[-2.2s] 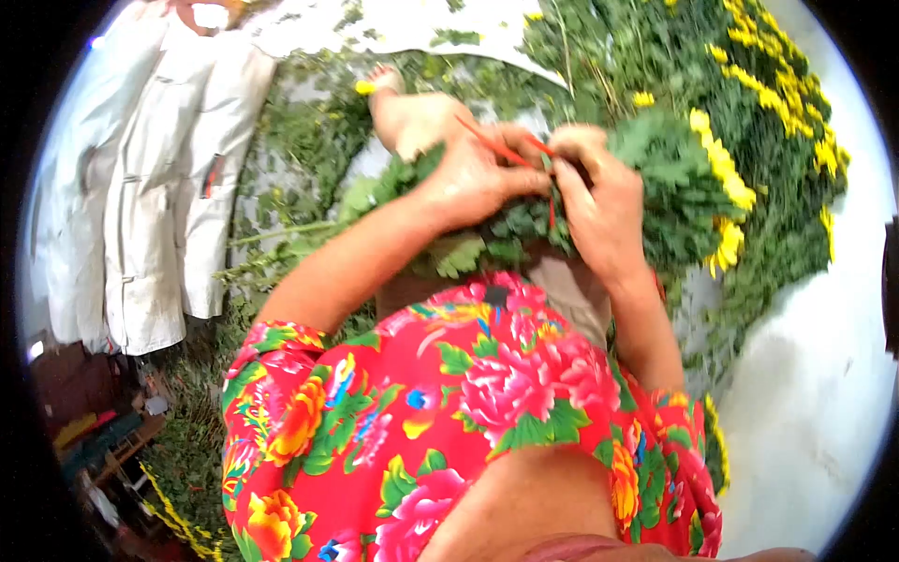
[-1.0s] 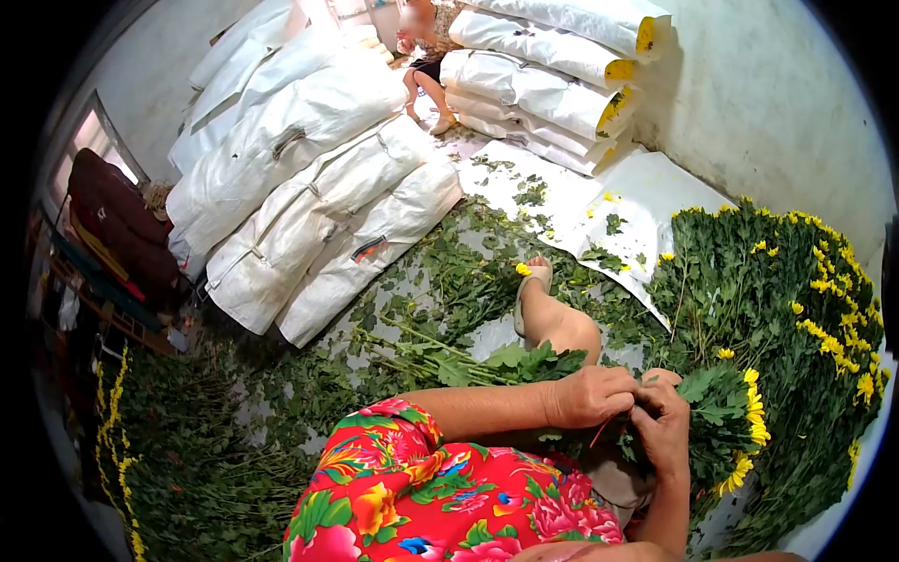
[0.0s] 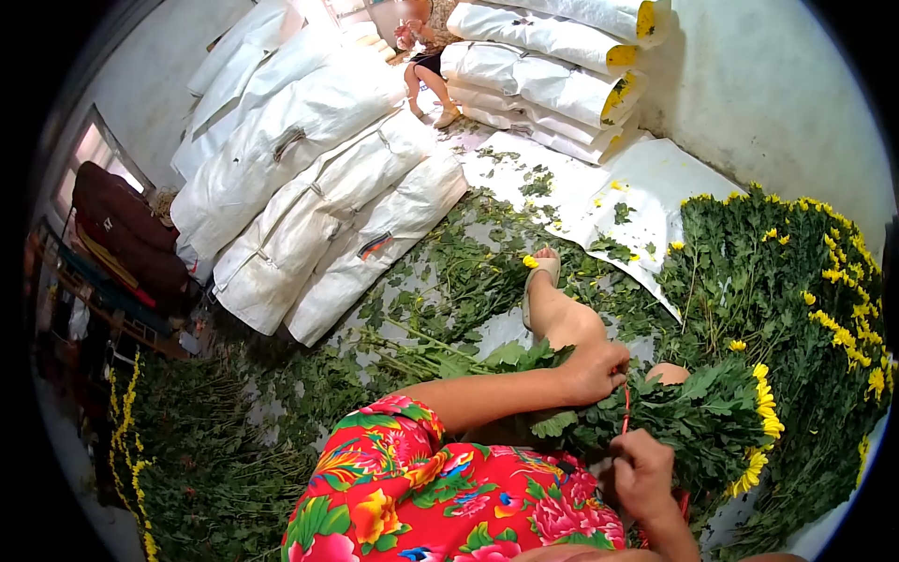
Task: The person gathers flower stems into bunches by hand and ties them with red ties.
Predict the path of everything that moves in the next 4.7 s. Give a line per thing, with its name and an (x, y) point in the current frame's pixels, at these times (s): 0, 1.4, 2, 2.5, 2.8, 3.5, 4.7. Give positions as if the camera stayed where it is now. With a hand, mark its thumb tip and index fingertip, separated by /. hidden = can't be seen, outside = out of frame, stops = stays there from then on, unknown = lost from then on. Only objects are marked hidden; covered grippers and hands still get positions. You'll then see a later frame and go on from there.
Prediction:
bunch of yellow chrysanthemums: (646, 407) (654, 404) (655, 408) (652, 404) (656, 406) (652, 402) (765, 450)
red plastic tie: (627, 410) (634, 414) (632, 411) (630, 408) (628, 439) hidden (760, 448)
left hand: (620, 376)/(618, 369) (634, 349)/(621, 372) (638, 421)/(642, 412) (640, 416)/(633, 406) (635, 413)/(634, 407) (634, 397)/(634, 386) (683, 449)/(748, 416)
right hand: (621, 451)/(621, 451) (662, 431)/(655, 441) (659, 396)/(661, 391) (636, 436)/(644, 431) (666, 398)/(672, 388) (654, 389)/(656, 382) (737, 450)/(767, 416)

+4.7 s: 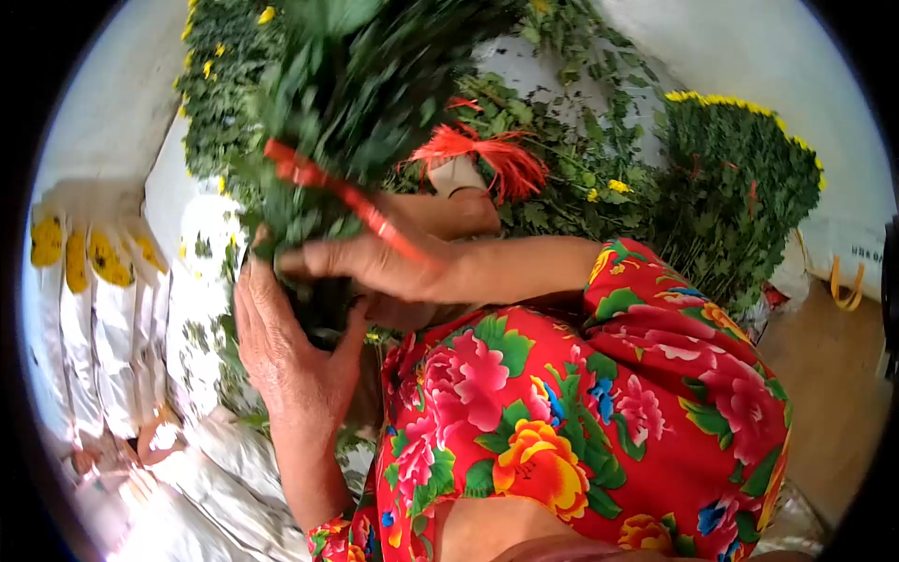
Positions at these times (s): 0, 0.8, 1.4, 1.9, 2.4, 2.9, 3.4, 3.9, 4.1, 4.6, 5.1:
bunch of yellow chrysanthemums: (337, 148) (701, 132) (672, 140) hidden hidden hidden hidden hidden hidden hidden hidden
red plastic tie: (316, 180) (701, 128) hidden hidden hidden hidden hidden hidden hidden hidden hidden
bunch of yellow chrysanthemums: hidden hidden hidden hidden (355, 2) (345, 161) (315, 152) (311, 150) (311, 149) (316, 149) (323, 205)
left hand: (338, 309)/(258, 242) (250, 318)/(228, 293) (271, 305)/(251, 283) (297, 281)/(280, 259) (310, 244)/(311, 241) (322, 184)/(338, 181) (323, 167)/(336, 155) (324, 150)/(340, 150) (325, 150)/(342, 151) (311, 156)/(332, 145) (316, 185)/(330, 173)
right hand: (294, 274)/(267, 180) (689, 129)/(720, 141) (643, 137)/(654, 123) (408, 52)/(417, 16) (411, 32)/(406, 11) (420, 179)/(414, 173) (349, 156)/(344, 130) (351, 131)/(341, 124) (346, 141)/(342, 128) (355, 134)/(354, 123) (336, 150)/(334, 139)

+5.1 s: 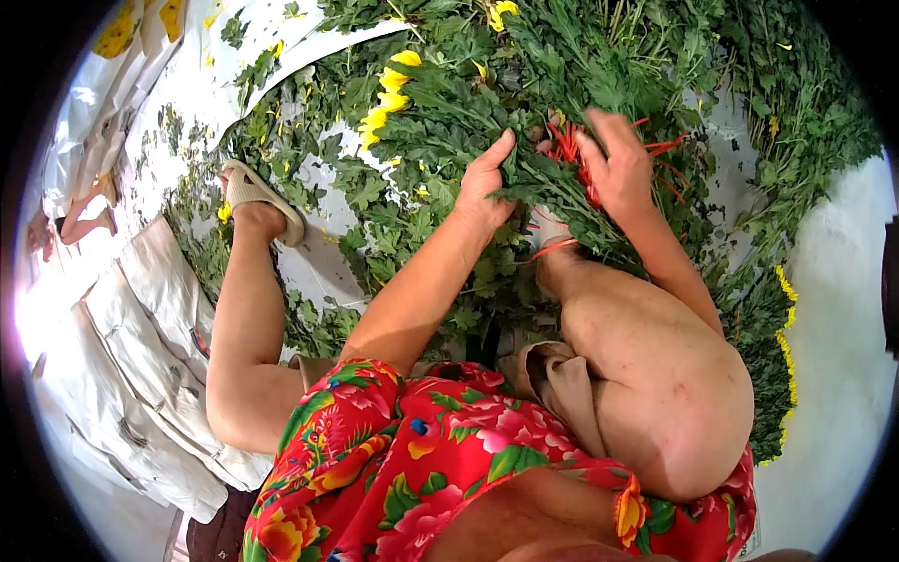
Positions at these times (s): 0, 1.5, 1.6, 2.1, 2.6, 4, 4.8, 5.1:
bunch of yellow chrysanthemums: (499, 157) (497, 120) (491, 114) (477, 81) (489, 108) (511, 116) (512, 124) (525, 102)
left hand: (513, 129)/(537, 127) (507, 104)/(532, 106) (498, 94)/(532, 94) (438, 60)/(508, 56) (496, 88)/(512, 81) (511, 98)/(530, 97) (510, 94)/(533, 92) (515, 93)/(535, 86)
right hand: (585, 134)/(591, 114) (651, 119)/(658, 103) (663, 124)/(670, 106) (612, 185)/(601, 147) (593, 195)/(581, 170) (580, 202)/(560, 167) (690, 157)/(697, 123) (625, 185)/(639, 124)

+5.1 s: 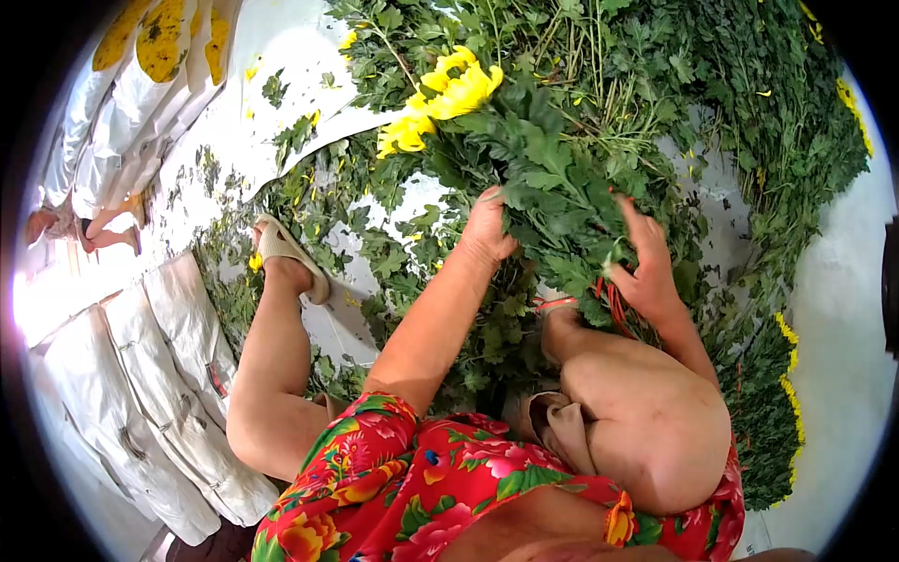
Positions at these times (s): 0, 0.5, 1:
left hand: (518, 182)/(536, 175) (543, 184)/(566, 174) (534, 182)/(558, 174)
right hand: (611, 257)/(622, 202) (598, 210)/(596, 175) (630, 206)/(640, 164)

